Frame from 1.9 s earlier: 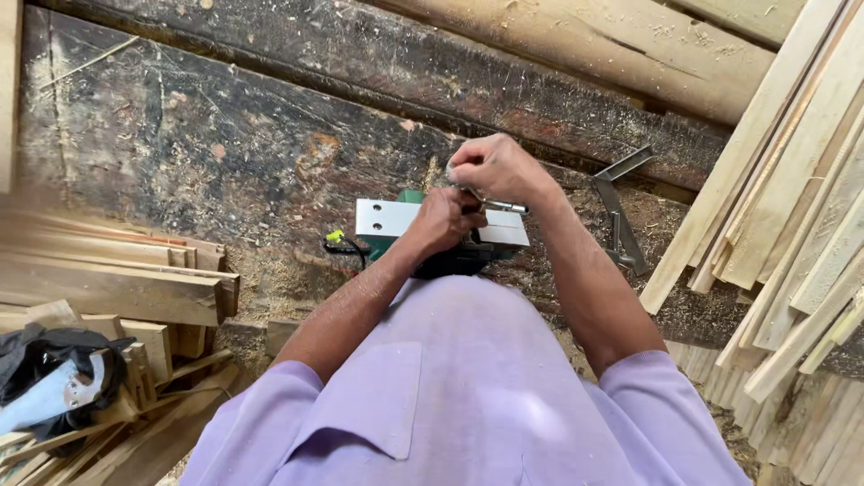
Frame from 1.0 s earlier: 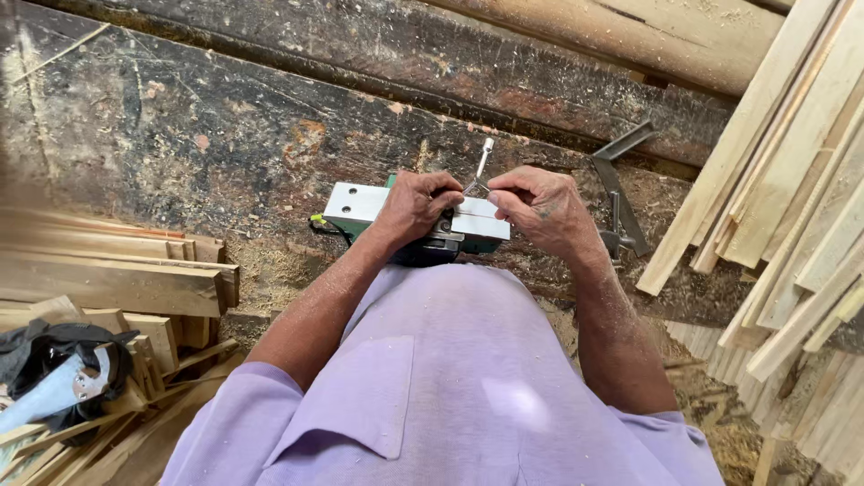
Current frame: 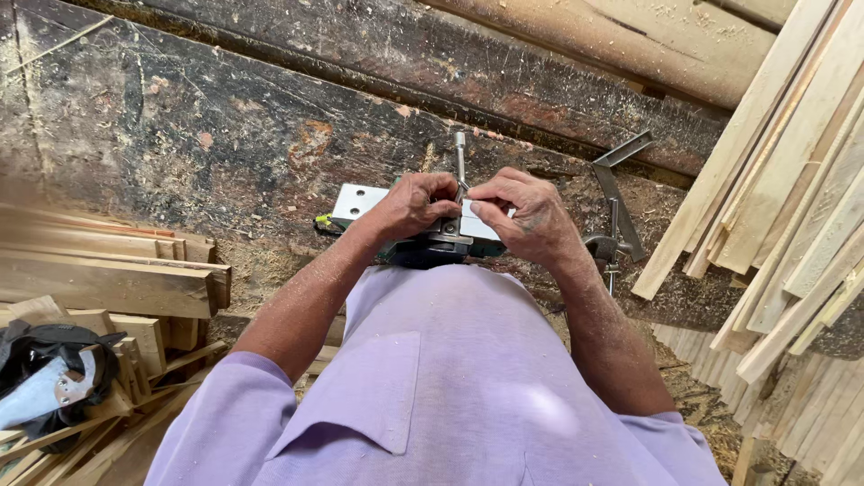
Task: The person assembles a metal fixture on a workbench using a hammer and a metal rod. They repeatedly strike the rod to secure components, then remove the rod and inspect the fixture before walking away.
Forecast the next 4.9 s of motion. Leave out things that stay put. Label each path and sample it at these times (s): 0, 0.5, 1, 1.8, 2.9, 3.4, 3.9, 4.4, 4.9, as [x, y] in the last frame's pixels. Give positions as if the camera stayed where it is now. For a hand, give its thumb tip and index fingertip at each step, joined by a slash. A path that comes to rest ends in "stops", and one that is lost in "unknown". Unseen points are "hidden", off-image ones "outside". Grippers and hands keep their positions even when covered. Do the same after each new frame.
Y-shaped metal socket wrench: [463, 185] [468, 187] [475, 183] [483, 178] [479, 167] [478, 174] [455, 158] [485, 169] [483, 142]
green electric planer with silver base: [421, 223] [425, 223] [429, 224] [441, 212] [442, 204] stops
left hand: [459, 209]/[456, 205] [464, 214]/[466, 209] [469, 207]/[467, 194] [479, 202]/[476, 191] [482, 190]/[470, 186] [483, 193]/[468, 191] [484, 191]/[468, 193] [482, 193]/[473, 195] [479, 188]/[466, 191]
right hand: [480, 204]/[475, 196] [503, 212]/[492, 203] [424, 177]/[417, 174] [515, 183]/[503, 180] [495, 191]/[485, 187] [468, 149]/[461, 156] [451, 154]/[442, 148] [523, 170]/[515, 171] [471, 190]/[471, 188]

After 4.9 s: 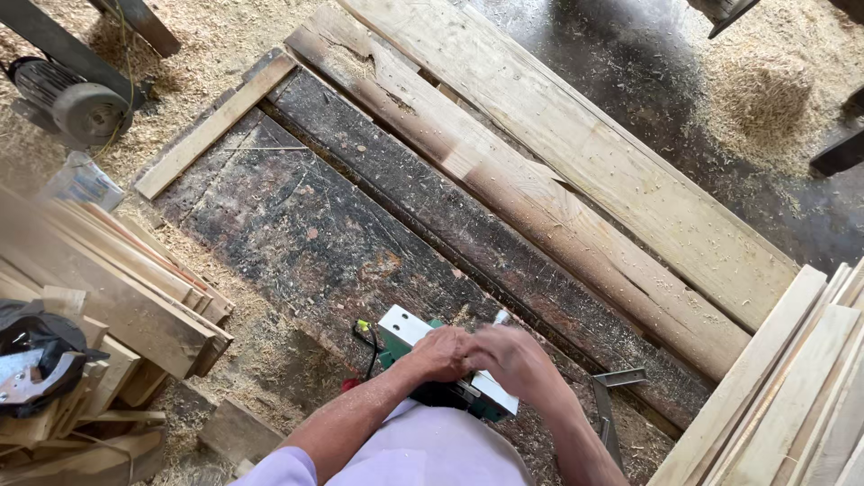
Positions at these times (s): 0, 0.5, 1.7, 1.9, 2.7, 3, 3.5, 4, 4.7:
Y-shaped metal socket wrench: [499, 321] [482, 346] [491, 348] [490, 347] [488, 344] [494, 354] [500, 340] [504, 350] [576, 351]
right hand: [476, 358]/[477, 356] [472, 309]/[473, 326] [481, 316]/[483, 326] [475, 354]/[477, 347] [517, 361]/[506, 356] [467, 317]/[461, 308] [482, 316]/[491, 339] [520, 370]/[515, 373] [572, 338]/[567, 347]

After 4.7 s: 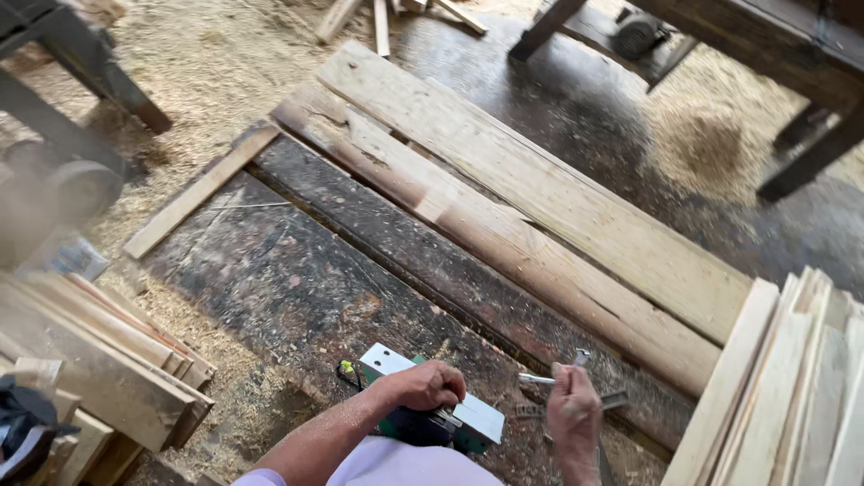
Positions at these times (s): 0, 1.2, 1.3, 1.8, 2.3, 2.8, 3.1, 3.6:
Y-shaped metal socket wrench: [562, 378] [585, 471] [581, 479] [596, 440] stops
green electric planer with silver base: [429, 400] [379, 394] [376, 394] [373, 401] [370, 412] [383, 418] [388, 416] [404, 406]
left hand: [460, 406]/[462, 401] [444, 391]/[407, 381] [427, 393]/[409, 390] [432, 410]/[393, 401] [422, 416]/[383, 413] [426, 376]/[390, 390] [469, 384]/[460, 363] [419, 460]/[425, 438]
right hand: [558, 366]/[555, 376] [574, 460]/[555, 465] [573, 471]/[568, 481] [502, 424]/[502, 426] [481, 414]/[479, 414] [454, 424]/[458, 418] [451, 427]/[458, 414] [449, 412]/[454, 389]

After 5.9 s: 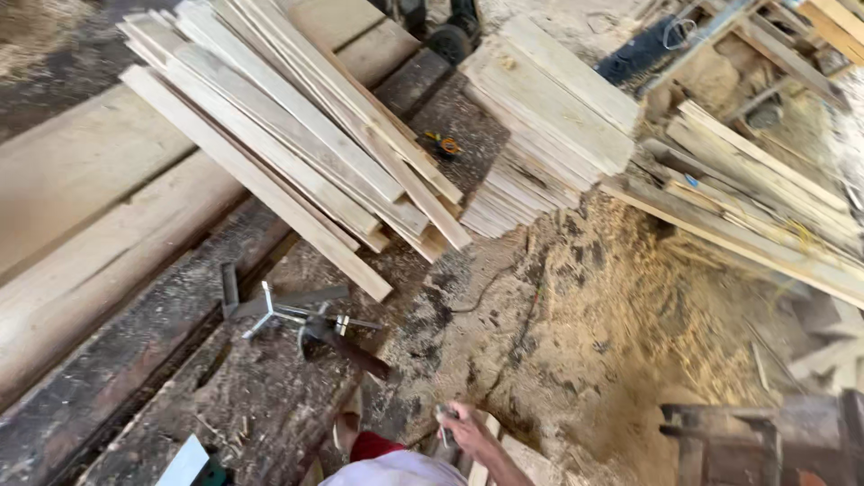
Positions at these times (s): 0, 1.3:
left hand: [253, 469]/[226, 445] [454, 345]/[435, 342]
right hand: [427, 403]/[425, 405] [514, 427]/[510, 433]

